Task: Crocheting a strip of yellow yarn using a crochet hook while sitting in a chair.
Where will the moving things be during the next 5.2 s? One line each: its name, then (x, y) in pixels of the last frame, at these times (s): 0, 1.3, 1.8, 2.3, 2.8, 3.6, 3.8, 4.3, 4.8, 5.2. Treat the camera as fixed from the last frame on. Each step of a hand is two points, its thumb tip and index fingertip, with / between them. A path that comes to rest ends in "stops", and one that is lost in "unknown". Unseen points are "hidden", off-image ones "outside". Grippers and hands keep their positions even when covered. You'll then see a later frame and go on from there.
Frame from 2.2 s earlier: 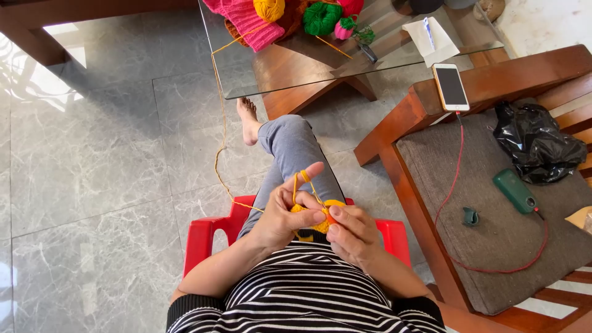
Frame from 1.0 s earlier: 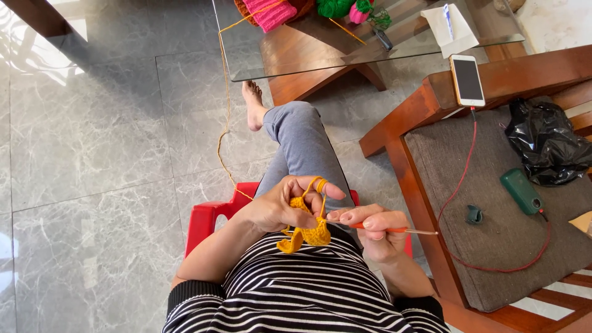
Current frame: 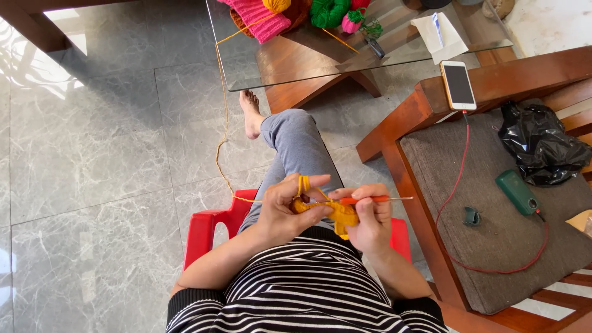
orange-handled crochet hook: (359, 201) (368, 202) (371, 203) (353, 234) (352, 226) (360, 202) (372, 194) (378, 205) (369, 224) (342, 222)
yellow crocheted strip: (331, 213) (335, 211) (332, 212) (326, 201) (323, 206) (329, 207) (345, 212) (349, 224) (331, 213) (327, 208)
left hand: (332, 211)/(327, 179) (327, 213)/(329, 186) (325, 212)/(326, 193) (318, 200)/(319, 184) (323, 209)/(320, 176) (334, 206)/(330, 192) (326, 213)/(323, 179) (299, 195)/(287, 218) (336, 219)/(315, 156) (332, 214)/(320, 157)
right hand: (369, 200)/(361, 198) (376, 203)/(366, 201) (375, 204)/(368, 203) (335, 232)/(338, 224) (342, 231)/(341, 221) (352, 203)/(348, 198) (372, 193)/(366, 194) (381, 204)/(372, 203) (360, 224)/(360, 216) (335, 227)/(334, 225)

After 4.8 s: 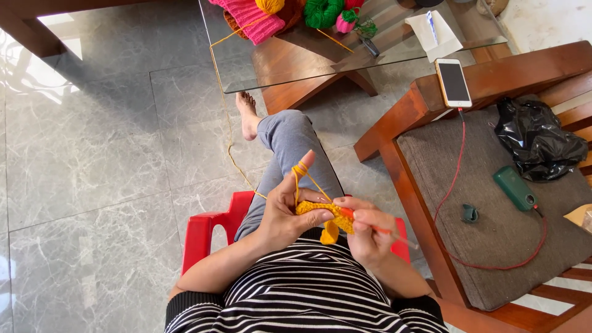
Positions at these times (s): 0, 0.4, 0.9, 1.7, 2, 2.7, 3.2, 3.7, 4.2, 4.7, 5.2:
orange-handled crochet hook: (366, 223) (339, 222) (370, 224) (361, 219) (339, 219) (333, 220) (363, 229) (371, 232) (367, 239) (353, 204) (357, 218)
yellow crocheted strip: (327, 213) (324, 208) (326, 211) (327, 213) (311, 210) (320, 212) (318, 210) (314, 210) (308, 224) (326, 212) (323, 203)
left hand: (333, 219)/(311, 156) (328, 214)/(316, 157) (322, 205)/(312, 161) (332, 220)/(328, 171) (326, 207)/(314, 165) (325, 212)/(319, 166) (320, 212)/(315, 168) (326, 218)/(325, 176) (309, 219)/(323, 187) (330, 214)/(325, 179) (323, 206)/(322, 175)
right hand: (357, 223)/(357, 216) (333, 227)/(332, 225) (367, 224)/(363, 217) (353, 221)/(351, 214) (330, 221)/(328, 215) (330, 229)/(328, 226) (354, 235)/(349, 223) (364, 237)/(359, 228) (355, 244)/(350, 235) (360, 207)/(351, 202) (344, 214)/(345, 211)

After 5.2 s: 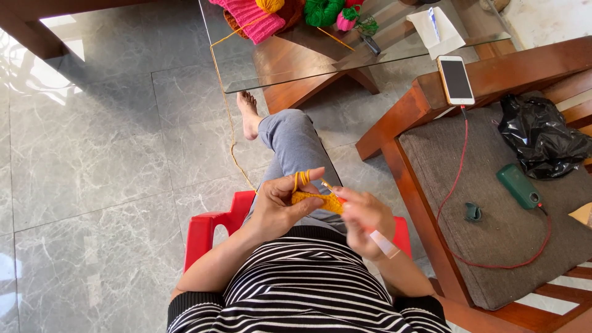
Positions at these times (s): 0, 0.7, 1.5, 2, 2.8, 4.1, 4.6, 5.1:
orange-handled crochet hook: (357, 216) (368, 200) (351, 234) (349, 222) (371, 215) (354, 216) (372, 222) (369, 207)
yellow crocheted strip: (323, 202) (330, 211) (325, 206) (322, 203) (330, 212) (323, 207) (326, 212) (332, 218)
left hand: (323, 205)/(322, 174) (320, 211)/(322, 189) (319, 199)/(328, 191) (321, 203)/(318, 177) (313, 199)/(310, 199) (321, 212)/(305, 149) (318, 210)/(313, 160) (325, 215)/(325, 174)
right hand: (344, 213)/(345, 210) (376, 201)/(367, 197) (334, 226)/(336, 219) (339, 226)/(340, 216) (368, 217)/(362, 210) (346, 221)/(342, 213) (360, 222)/(359, 214) (368, 209)/(361, 205)

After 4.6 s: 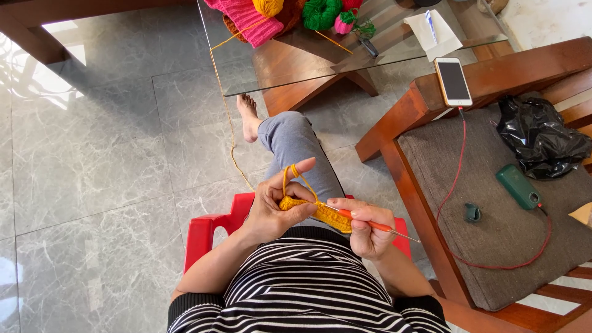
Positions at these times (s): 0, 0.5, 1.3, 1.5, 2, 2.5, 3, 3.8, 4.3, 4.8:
orange-handled crochet hook: (370, 223) (367, 207) (333, 221) (349, 216) (364, 230) (367, 231) (350, 210) (349, 228) (365, 206) (361, 228)
yellow crocheted strip: (325, 213) (331, 219) (318, 210) (320, 212) (310, 217) (298, 238) (315, 210) (325, 214) (328, 216) (320, 210)
left hand: (316, 212)/(311, 162) (323, 216)/(323, 176) (324, 215)/(311, 159) (321, 218)/(309, 154) (312, 219)/(315, 170) (300, 236)/(328, 201) (316, 208)/(311, 179) (326, 219)/(328, 176) (317, 214)/(317, 179) (314, 203)/(313, 181)
right hand: (359, 223)/(357, 215) (366, 210)/(359, 206) (322, 225)/(321, 223) (342, 221)/(337, 213) (354, 234)/(350, 227) (364, 238)/(353, 232) (354, 214)/(345, 209) (341, 234)/(342, 232) (371, 207)/(363, 205) (341, 224)/(342, 216)

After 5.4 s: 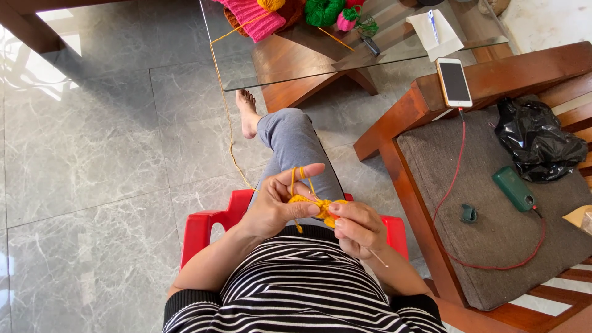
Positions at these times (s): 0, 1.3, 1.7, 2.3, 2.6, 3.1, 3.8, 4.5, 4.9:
orange-handled crochet hook: (347, 228) (360, 206) (349, 228) (357, 220) (369, 229) (367, 210) (337, 217) (368, 227) (375, 234)
yellow crocheted strip: (319, 208) (332, 219) (318, 211) (323, 213) (325, 215) (328, 235) (310, 212) (310, 217) (303, 234)
left hand: (322, 213)/(320, 169) (326, 244)/(308, 146) (332, 217)/(303, 149) (323, 218)/(305, 147) (321, 215)/(308, 147) (322, 233)/(338, 181) (326, 209)/(314, 166) (314, 214)/(317, 167) (305, 227)/(331, 193)
right hand: (336, 234)/(336, 225) (354, 206)/(349, 205) (336, 232)/(339, 225) (352, 225)/(347, 218) (356, 229)/(355, 220) (370, 211)/(360, 210) (329, 222)/(325, 217) (362, 232)/(355, 224) (371, 240)/(362, 233)

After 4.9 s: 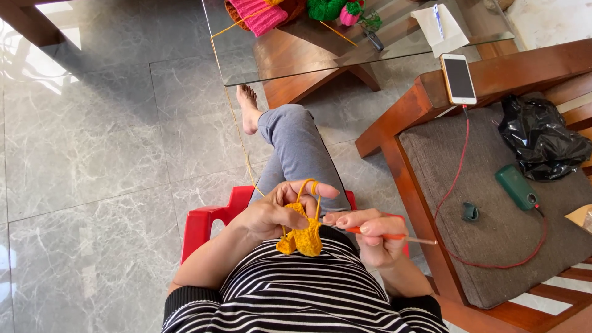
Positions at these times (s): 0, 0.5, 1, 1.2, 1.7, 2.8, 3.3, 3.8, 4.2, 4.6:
orange-handled crochet hook: (377, 233) (361, 199) (371, 209) (371, 205) (350, 214) (369, 204) (335, 212) (374, 214) (360, 209) (335, 208)
yellow crocheted strip: (304, 233) (331, 209) (335, 213) (335, 214) (321, 201) (330, 208) (322, 201) (328, 210) (330, 209) (310, 204)
left hand: (307, 225)/(333, 191) (330, 209)/(326, 176) (329, 210)/(325, 172) (326, 212)/(328, 174) (328, 213)/(315, 152) (319, 206)/(317, 166) (325, 206)/(316, 157) (315, 206)/(313, 169) (329, 212)/(326, 173) (327, 201)/(320, 167)
right hand: (374, 240)/(364, 233) (366, 200)/(359, 195) (369, 209)/(363, 205) (369, 203)/(363, 200) (337, 205)/(333, 203) (366, 204)/(361, 201) (329, 225)/(331, 221) (368, 215)/(362, 207) (355, 211)/(350, 205) (328, 213)/(325, 210)

